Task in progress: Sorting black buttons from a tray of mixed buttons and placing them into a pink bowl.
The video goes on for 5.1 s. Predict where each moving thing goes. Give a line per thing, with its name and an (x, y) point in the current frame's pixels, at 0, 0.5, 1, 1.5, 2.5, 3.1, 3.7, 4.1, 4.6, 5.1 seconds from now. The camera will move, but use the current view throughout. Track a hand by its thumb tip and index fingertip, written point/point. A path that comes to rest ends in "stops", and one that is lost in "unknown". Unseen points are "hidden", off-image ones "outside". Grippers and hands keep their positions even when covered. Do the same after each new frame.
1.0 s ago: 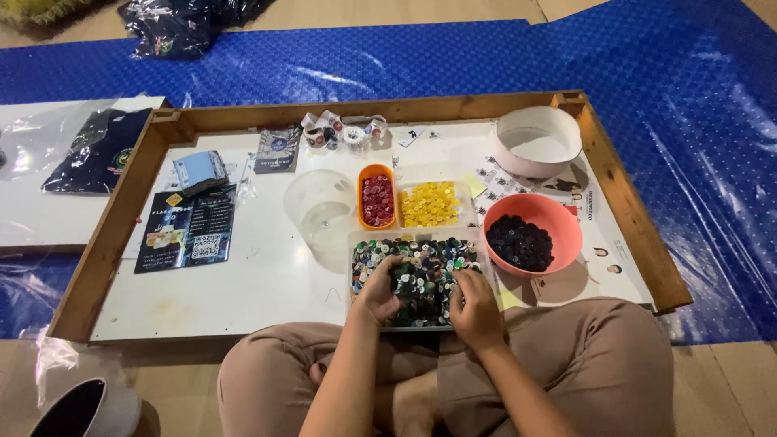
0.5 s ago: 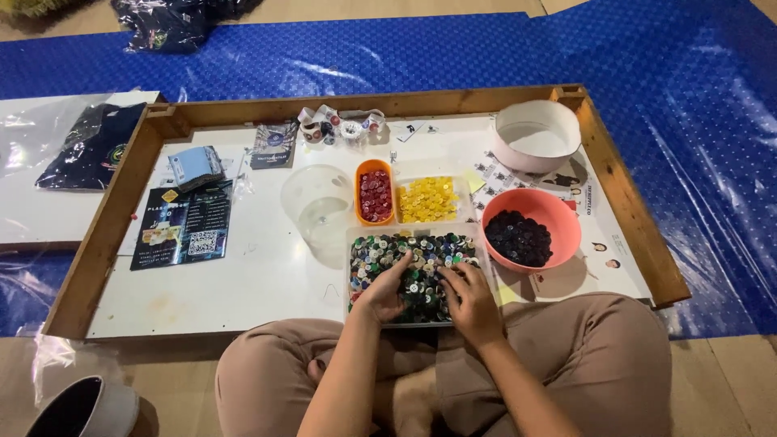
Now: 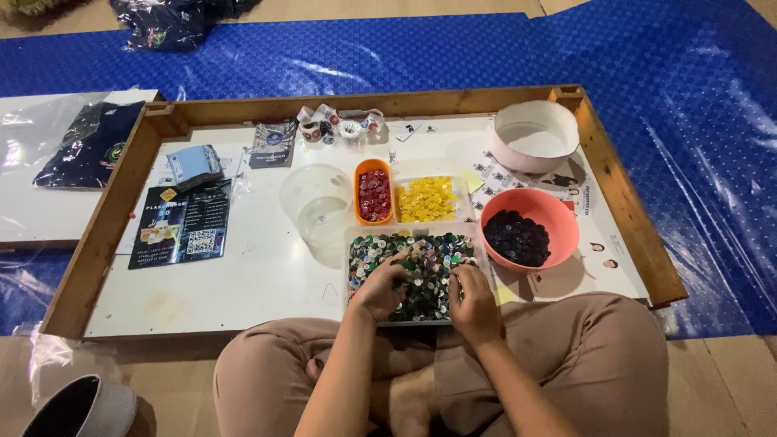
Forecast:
black button: hidden hidden (454, 279) (497, 244) hidden hidden hidden hidden hidden hidden
black button: hidden hidden hidden hidden (414, 282) (509, 228) hidden hidden hidden hidden
black button: hidden hidden hidden hidden hidden hidden hidden (428, 269) (493, 236) hidden
left hand: (418, 263)/(410, 246) (394, 285)/(400, 273) (409, 302)/(404, 285) (397, 290)/(392, 285) (393, 287)/(394, 287) (395, 290)/(395, 284) (395, 292)/(400, 288) (396, 286)/(395, 285) (396, 282)/(397, 273) (398, 291)/(405, 280)
right hand: (453, 276)/(449, 273) (451, 276)/(451, 274) (451, 279)/(450, 276) (498, 251)/(497, 241) (411, 283)/(408, 286) (504, 236)/(513, 225) (429, 281)/(424, 280) (427, 267)/(425, 268) (497, 239)/(496, 232) (415, 289)/(409, 283)

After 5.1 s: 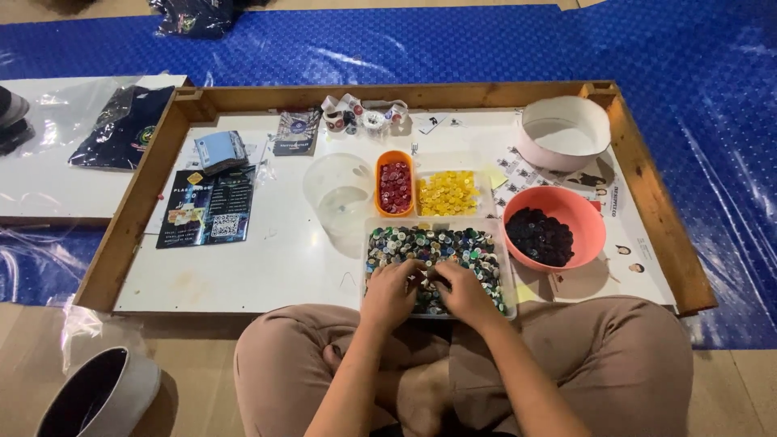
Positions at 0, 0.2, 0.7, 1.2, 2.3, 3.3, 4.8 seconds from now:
black button: (432, 272) (478, 247) hidden hidden hidden hidden hidden
left hand: (416, 283)/(423, 272) (414, 285)/(419, 281) (424, 292)/(421, 265) (433, 307)/(421, 265) (410, 284)/(417, 259) (417, 281)/(416, 267) (416, 290)/(417, 276)
right hand: (433, 282)/(426, 276) (478, 249)/(476, 245) (474, 280)/(473, 265) (432, 303)/(438, 262) (462, 256)/(460, 255) (451, 261)/(456, 262) (440, 268)/(436, 260)

